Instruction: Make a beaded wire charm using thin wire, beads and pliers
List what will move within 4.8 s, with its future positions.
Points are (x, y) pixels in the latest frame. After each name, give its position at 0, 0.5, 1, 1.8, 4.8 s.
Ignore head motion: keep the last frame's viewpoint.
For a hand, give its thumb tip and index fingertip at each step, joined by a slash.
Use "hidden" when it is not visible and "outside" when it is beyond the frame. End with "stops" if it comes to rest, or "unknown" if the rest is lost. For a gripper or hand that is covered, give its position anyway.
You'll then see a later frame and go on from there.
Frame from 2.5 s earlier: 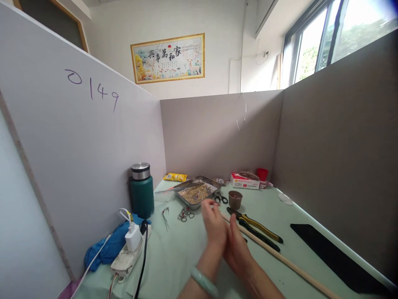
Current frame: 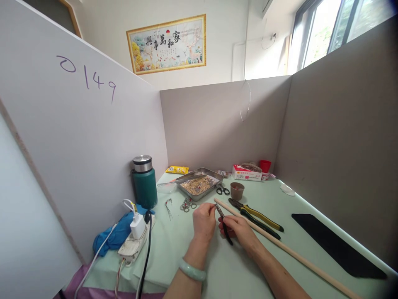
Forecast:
small black-handled pliers: (225, 225) (225, 225) (230, 231) stops
long wooden dowel: (276, 242) (276, 242) (276, 242) (268, 237) (247, 248)
small beaded wire charm: (215, 206) (214, 205) (210, 205) (205, 204) (200, 193)
left hand: (214, 207)/(218, 208) (213, 207)/(218, 208) (209, 203)/(208, 203) (202, 201)/(203, 202) (198, 196)/(199, 191)
right hand: (223, 217)/(219, 222) (223, 218)/(219, 225) (232, 224)/(230, 225) (272, 237)/(278, 242) unknown

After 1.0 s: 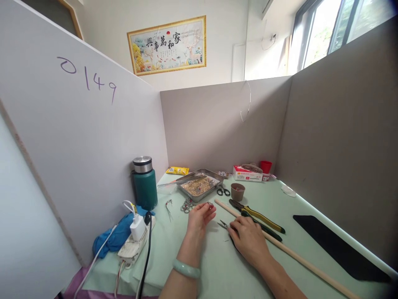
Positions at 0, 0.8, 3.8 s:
long wooden dowel: (277, 243) (270, 239) (248, 250)
small beaded wire charm: (210, 206) (206, 205) (200, 194)
left hand: (210, 204)/(209, 204) (203, 202)/(203, 203) (198, 197)/(200, 191)
right hand: (232, 225)/(231, 226) (274, 239)/(279, 244) unknown

